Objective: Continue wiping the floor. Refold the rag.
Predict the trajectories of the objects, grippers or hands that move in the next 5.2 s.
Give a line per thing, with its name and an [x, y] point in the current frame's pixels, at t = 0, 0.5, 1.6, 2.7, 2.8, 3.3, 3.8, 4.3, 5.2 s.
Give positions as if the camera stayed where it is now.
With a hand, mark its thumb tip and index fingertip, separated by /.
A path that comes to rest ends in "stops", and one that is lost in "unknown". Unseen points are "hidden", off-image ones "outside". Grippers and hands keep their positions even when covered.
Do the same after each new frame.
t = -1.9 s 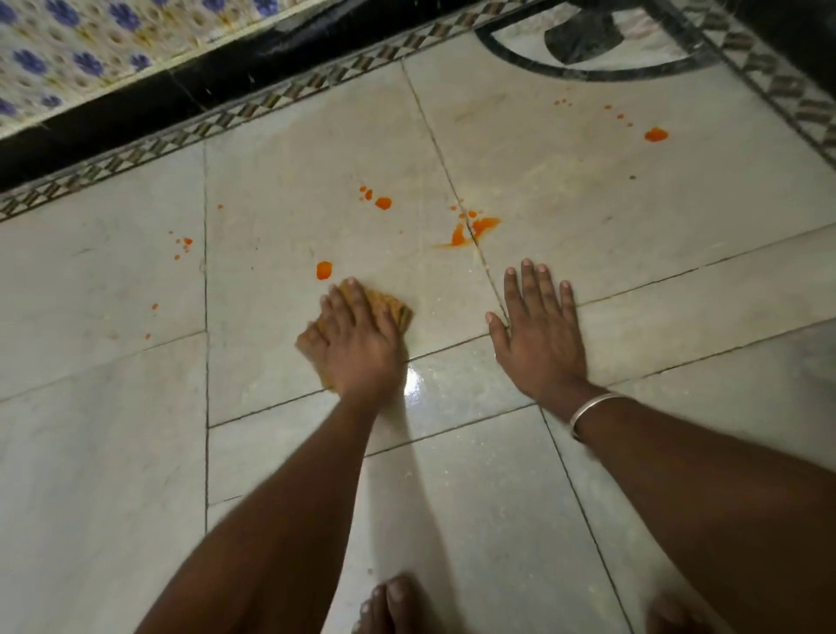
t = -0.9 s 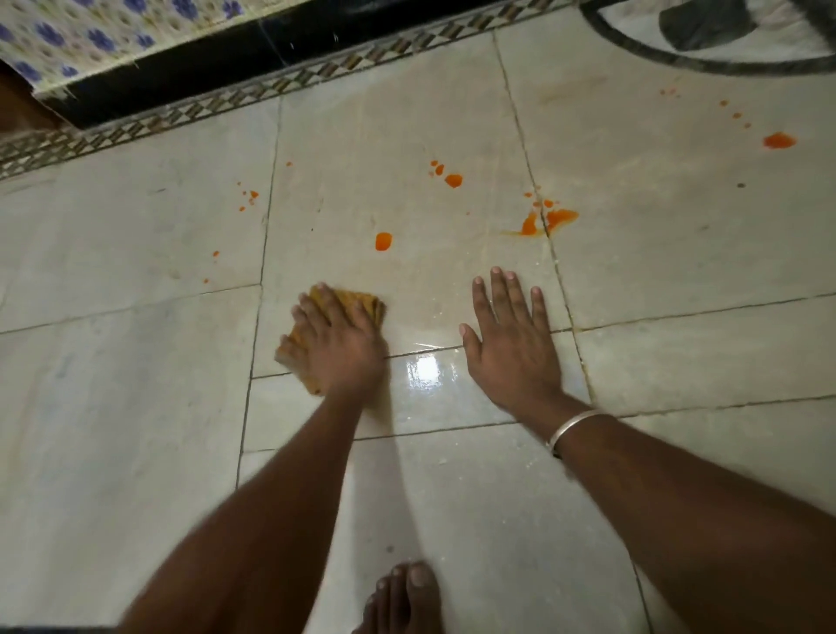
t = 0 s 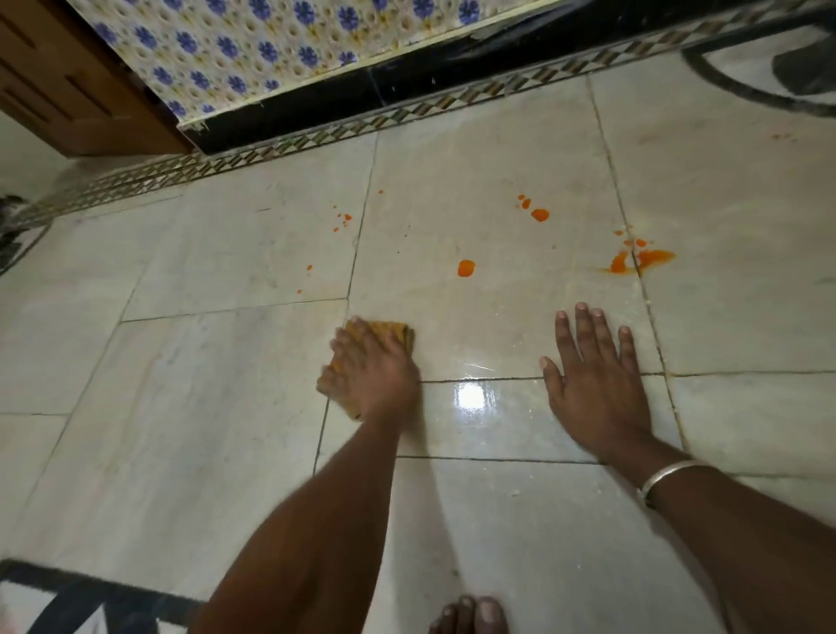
orange-brown patterned rag: [367, 365] [365, 371] [357, 374] outside outside outside outside [769, 222] outside
left hand: [381, 338]/[350, 326] [382, 339]/[348, 331] [372, 374]/[354, 383] outside outside outside outside/[827, 140] [780, 180]/[740, 194] outside
right hand: [549, 358]/[570, 317] [530, 357]/[553, 315] [469, 355]/[479, 317] outside outside outside outside [788, 207]/[795, 211] outside

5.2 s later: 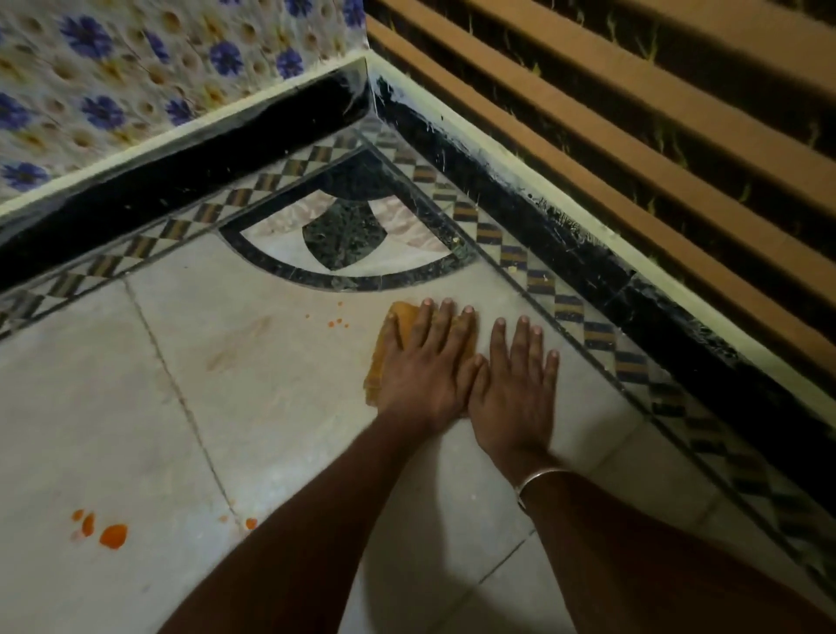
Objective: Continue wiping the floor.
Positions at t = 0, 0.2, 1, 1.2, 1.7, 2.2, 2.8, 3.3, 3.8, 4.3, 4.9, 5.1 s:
orange-brown patterned rag: [415, 356] [377, 357] [359, 350] [406, 324] [360, 313] [309, 352] [353, 346] [262, 370] [209, 417] [226, 443] [233, 382] [242, 431]
left hand: [478, 352]/[465, 304] [430, 337]/[403, 296] [407, 324]/[372, 289] [457, 313]/[440, 271] [401, 291]/[373, 257] [349, 320]/[307, 294] [400, 328]/[374, 288] [303, 347]/[273, 311] [245, 381]/[206, 351] [269, 401]/[222, 371] [227, 378]/[224, 390] [200, 427]/[226, 424]
right hand: [484, 361]/[508, 322] [475, 362]/[503, 322] [477, 361]/[497, 322] [475, 360]/[497, 321] [475, 360]/[497, 321] [475, 361]/[497, 320] [473, 362]/[494, 321] [368, 413]/[387, 365] stops

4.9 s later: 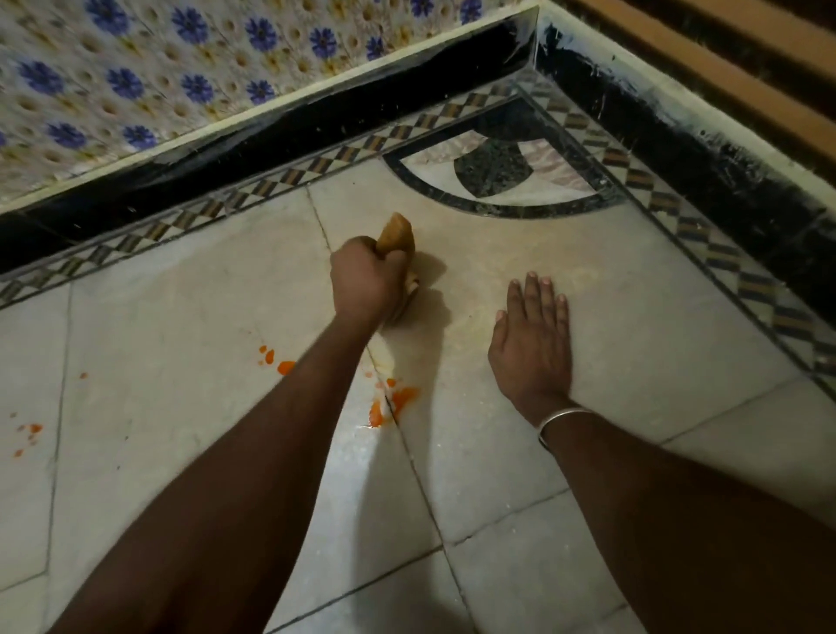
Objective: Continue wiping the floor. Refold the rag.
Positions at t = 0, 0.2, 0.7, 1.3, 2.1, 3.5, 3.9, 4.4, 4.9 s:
orange-brown patterned rag: [397, 261] [407, 292] [398, 363] [381, 416] [355, 404] [372, 364] [366, 354] [237, 338] [256, 360]
left hand: [394, 255]/[388, 268] [379, 279]/[395, 285] [438, 352]/[425, 308] [421, 392]/[386, 352] [385, 381]/[353, 348] [408, 342]/[382, 307] [360, 372]/[363, 348] [227, 310]/[242, 308] [318, 346]/[318, 310]
right hand: [503, 312]/[520, 283] [503, 309]/[520, 280] [465, 350]/[478, 310] [460, 352]/[472, 315] [467, 352]/[482, 315] [469, 357]/[480, 322] [436, 357]/[450, 326] [337, 358]/[351, 313] [327, 366]/[342, 328]

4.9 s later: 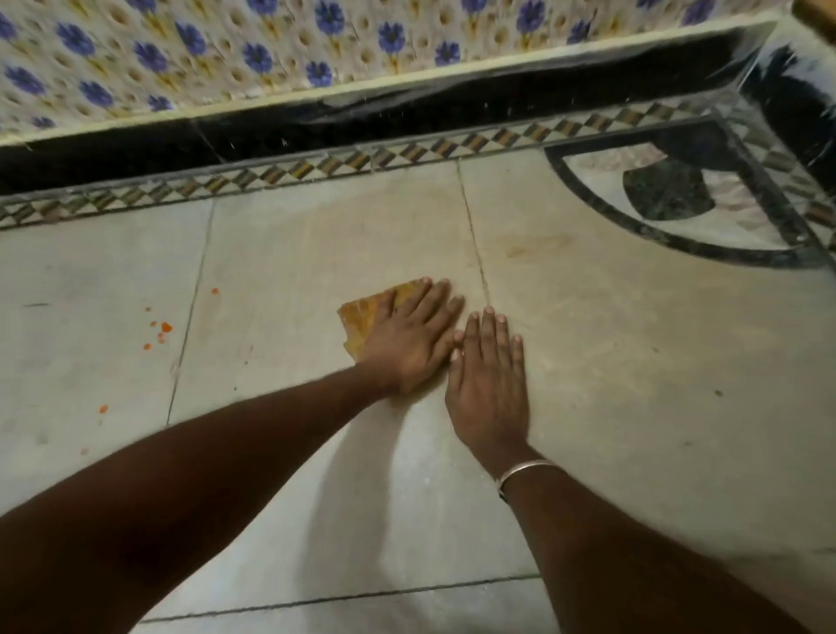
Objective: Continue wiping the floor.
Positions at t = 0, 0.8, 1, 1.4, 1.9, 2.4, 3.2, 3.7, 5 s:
orange-brown patterned rag: [389, 327] [374, 346] [358, 312] [358, 303] [338, 321] [349, 351] [380, 305] [376, 288] [289, 375]
left hand: [457, 331]/[457, 293] [440, 344]/[415, 295] [413, 299]/[375, 263] [411, 291]/[376, 258] [388, 307]/[352, 274] [407, 337]/[374, 299] [412, 304]/[382, 272] [371, 296]/[359, 299] [317, 354]/[282, 319]
right hand: [459, 353]/[478, 319] [461, 356]/[481, 317] [462, 357]/[480, 319] [462, 357]/[482, 319] [461, 358]/[481, 320] [460, 358]/[482, 319] [461, 358]/[481, 320] [459, 360]/[480, 324] [387, 374]/[412, 335]

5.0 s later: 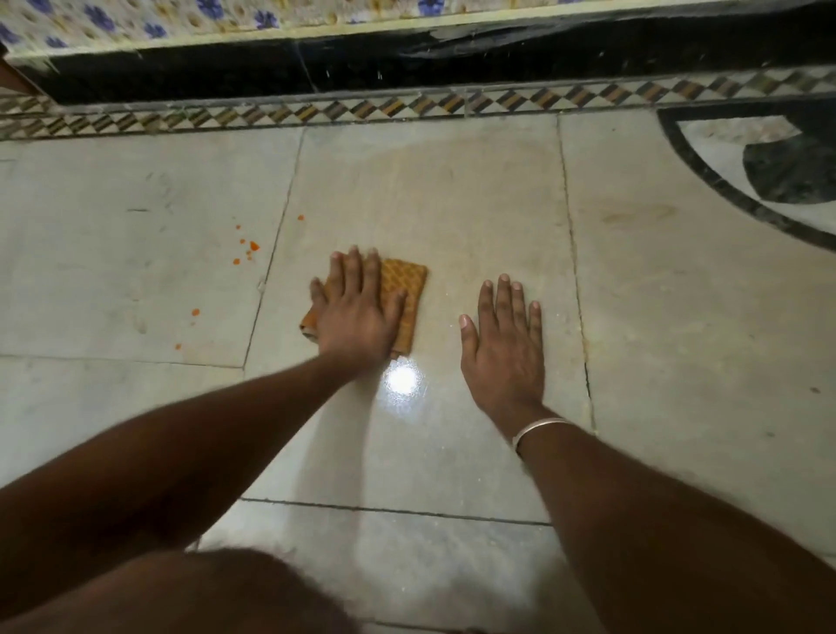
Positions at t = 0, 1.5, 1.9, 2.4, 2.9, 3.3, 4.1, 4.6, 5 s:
orange-brown patterned rag: [368, 306] [386, 370] [350, 363] [355, 350] [356, 329] [190, 325] [216, 328] [194, 315] [215, 315]
left hand: [399, 289]/[367, 252] [422, 353]/[385, 306] [381, 338]/[338, 305] [331, 379]/[353, 339] [331, 324]/[332, 303] [151, 309]/[167, 321] [243, 298]/[213, 277] [220, 289]/[190, 272] [241, 289]/[209, 269]
right hand: [468, 317]/[494, 285] [462, 322]/[493, 289] [471, 317]/[494, 285] [405, 288]/[420, 258] [384, 277]/[399, 252] [273, 293]/[287, 259] [276, 308]/[283, 272] stops

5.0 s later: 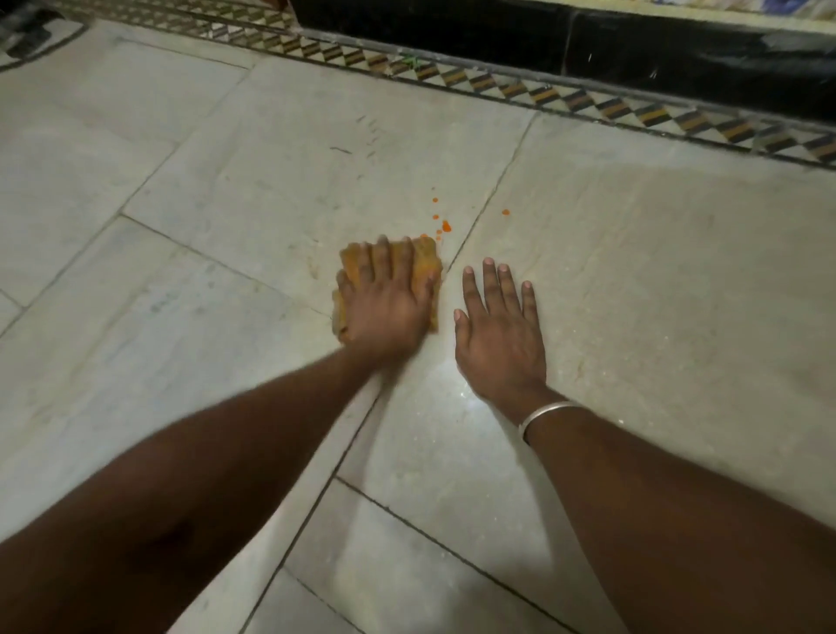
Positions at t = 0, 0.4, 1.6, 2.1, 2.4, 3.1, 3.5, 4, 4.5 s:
orange-brown patterned rag: [388, 289] [360, 307] [489, 230] [476, 209] [462, 231] [375, 196] [422, 192] [400, 239] [438, 253]
left hand: [426, 273]/[398, 239] [403, 281]/[363, 260] [524, 215]/[510, 182] [525, 202]/[504, 166] [508, 223]/[478, 186] [410, 177]/[383, 158] [456, 179]/[431, 158] [435, 220]/[404, 196] [476, 238]/[447, 208]
right hand: [462, 311]/[474, 271] [463, 311]/[475, 270] [552, 224]/[567, 199] [541, 230]/[556, 199] [536, 223]/[556, 181] [540, 233]/[561, 200] stops

